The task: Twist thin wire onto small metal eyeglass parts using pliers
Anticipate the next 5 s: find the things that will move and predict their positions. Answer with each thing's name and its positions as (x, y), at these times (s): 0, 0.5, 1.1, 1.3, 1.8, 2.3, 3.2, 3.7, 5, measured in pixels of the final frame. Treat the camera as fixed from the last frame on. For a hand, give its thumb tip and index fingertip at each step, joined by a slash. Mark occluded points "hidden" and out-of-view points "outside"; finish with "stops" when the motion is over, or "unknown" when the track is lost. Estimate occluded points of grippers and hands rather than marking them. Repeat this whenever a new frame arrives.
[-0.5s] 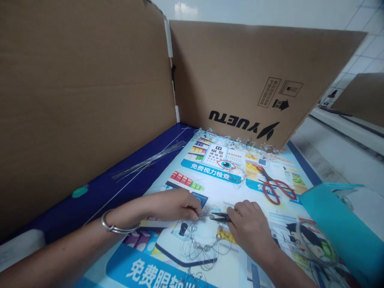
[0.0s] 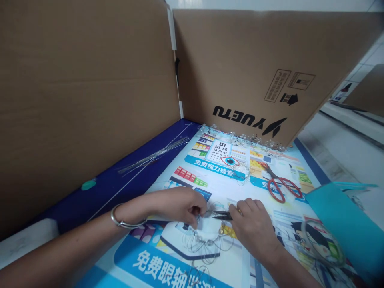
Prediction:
small black and yellow pliers: (226, 215) (228, 213) (236, 206) (236, 206) (236, 206) (237, 206) (236, 224) (236, 216) (242, 210)
wire ring with small metal loops: (206, 232) (209, 227) (211, 216) (211, 217) (212, 220) (215, 217) (219, 217) (217, 217) (218, 213)
left hand: (196, 228)/(201, 221) (199, 210)/(203, 213) (204, 208)/(206, 205) (204, 210)/(207, 201) (198, 236)/(207, 225) (206, 232)/(216, 215) (208, 225)/(216, 213) (208, 224)/(216, 212) (218, 218)/(218, 205)
right hand: (236, 214)/(230, 209) (236, 212)/(231, 208) (239, 209)/(236, 206) (239, 209)/(236, 205) (238, 209)/(236, 205) (239, 210)/(236, 205) (247, 215)/(243, 218) (244, 219)/(242, 218) (245, 213)/(242, 208)

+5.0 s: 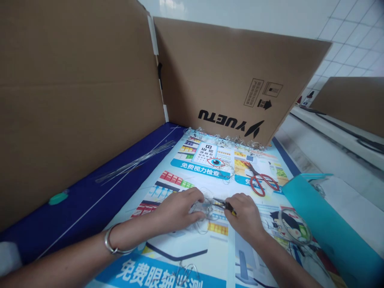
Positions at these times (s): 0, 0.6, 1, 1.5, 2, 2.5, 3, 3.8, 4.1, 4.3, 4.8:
thin bent wire piece: (188, 273) (188, 273) (185, 280) (184, 283) (184, 263) (166, 232) (150, 205) (144, 203) (140, 202) (138, 196) (147, 204)
left hand: (203, 215)/(203, 204) (178, 277)/(181, 266) outside/(189, 268) (184, 285)/(192, 265) (184, 265)/(185, 278) outside (141, 205)/(140, 213) (134, 200)/(134, 204) (131, 200)/(131, 205) (130, 195)/(130, 198) (133, 207)/(133, 210)

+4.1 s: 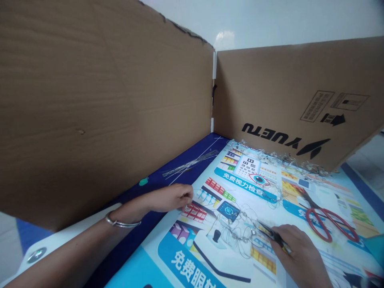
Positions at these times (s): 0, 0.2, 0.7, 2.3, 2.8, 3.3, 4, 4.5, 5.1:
small black and yellow pliers: (275, 236) (274, 236) (274, 236) (276, 241) (273, 239) (272, 237) (273, 237) (278, 236) (285, 215)
thin bent wire piece: (195, 203) (194, 197) (198, 207) hidden (197, 211) (202, 212) (191, 206) (203, 211) (266, 208)
right hand: (273, 241)/(272, 232) (274, 240)/(272, 231) (273, 240)/(272, 232) (282, 248)/(278, 243) (277, 243)/(271, 234) (274, 242)/(270, 233) (273, 241)/(270, 232) (274, 239)/(273, 231) (282, 221)/(292, 230)

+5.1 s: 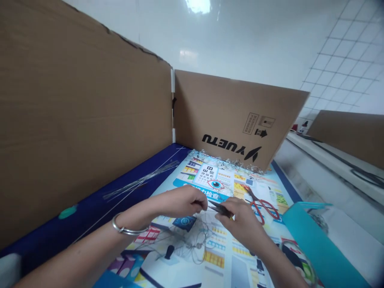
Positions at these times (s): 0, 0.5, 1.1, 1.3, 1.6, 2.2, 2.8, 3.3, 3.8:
small black and yellow pliers: (221, 210) (218, 215) (214, 217) (216, 212) (214, 212) (215, 212) (214, 213) stops
thin bent wire piece: (208, 207) (206, 212) (202, 210) (170, 217) (151, 237) (156, 233) (156, 225) (157, 228) (158, 227)
left hand: (199, 207)/(206, 213) (198, 209)/(198, 215) (190, 209)/(187, 217) (166, 215)/(166, 222) (141, 236)/(140, 238) (136, 246)/(143, 240) (146, 231)/(147, 228) (148, 231)/(153, 233) (146, 229)/(151, 232)
right hand: (219, 215)/(225, 220) (218, 221)/(223, 226) (211, 223)/(212, 228) (210, 218)/(211, 223) (208, 217)/(209, 220) (207, 218)/(209, 220) (208, 218)/(208, 221) (207, 219)/(209, 223) (206, 219)/(208, 224)

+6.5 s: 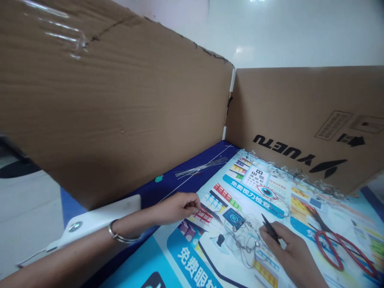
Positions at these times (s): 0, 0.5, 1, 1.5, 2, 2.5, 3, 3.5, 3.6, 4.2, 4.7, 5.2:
small black and yellow pliers: (271, 230) (273, 229) (284, 223) (273, 228) (273, 228) (272, 229) (273, 230) stops
thin bent wire piece: (204, 212) (211, 212) (214, 210) (225, 203) (219, 204) (217, 212) (206, 206) (214, 212) (216, 214) (218, 216) (218, 217) (240, 229)
left hand: (198, 210)/(200, 212) (205, 212)/(204, 214) (208, 210)/(204, 212) (220, 208)/(221, 205) (215, 207)/(217, 207) (212, 207)/(215, 212) (202, 203)/(203, 207) (208, 207)/(210, 212) (210, 209)/(212, 212) (212, 212)/(215, 217) (214, 213)/(217, 219) (234, 226)/(231, 236)
right hand: (263, 234)/(262, 236) (265, 231)/(265, 237) (277, 226)/(277, 228) (269, 230)/(270, 234) (269, 231)/(271, 236) (269, 231)/(271, 236) (269, 231)/(270, 236) (269, 232)/(271, 236) (269, 232)/(270, 236) (269, 232)/(269, 234) (269, 231)/(270, 234) (269, 231)/(267, 236)

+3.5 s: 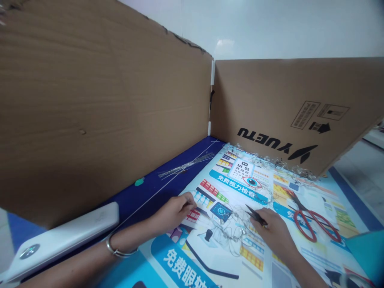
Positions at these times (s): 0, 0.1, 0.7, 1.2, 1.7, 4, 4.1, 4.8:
wire ring with small metal loops: (232, 230) (232, 230) (232, 230) (232, 230) (234, 230) (242, 225) stops
thin bent wire piece: (199, 209) (201, 210) (203, 212) (204, 213) (224, 221) (173, 213) (177, 214) (208, 225)
left hand: (192, 205)/(195, 208) (194, 206)/(197, 209) (197, 208)/(201, 213) (199, 209)/(202, 215) (218, 219)/(215, 230) (168, 210)/(163, 216) unknown
right hand: (253, 219)/(255, 223) (253, 219)/(255, 223) (253, 219)/(254, 221) (253, 218)/(254, 221) (251, 219)/(250, 223) (251, 217)/(250, 216) (254, 213)/(253, 213) (256, 212)/(256, 215)

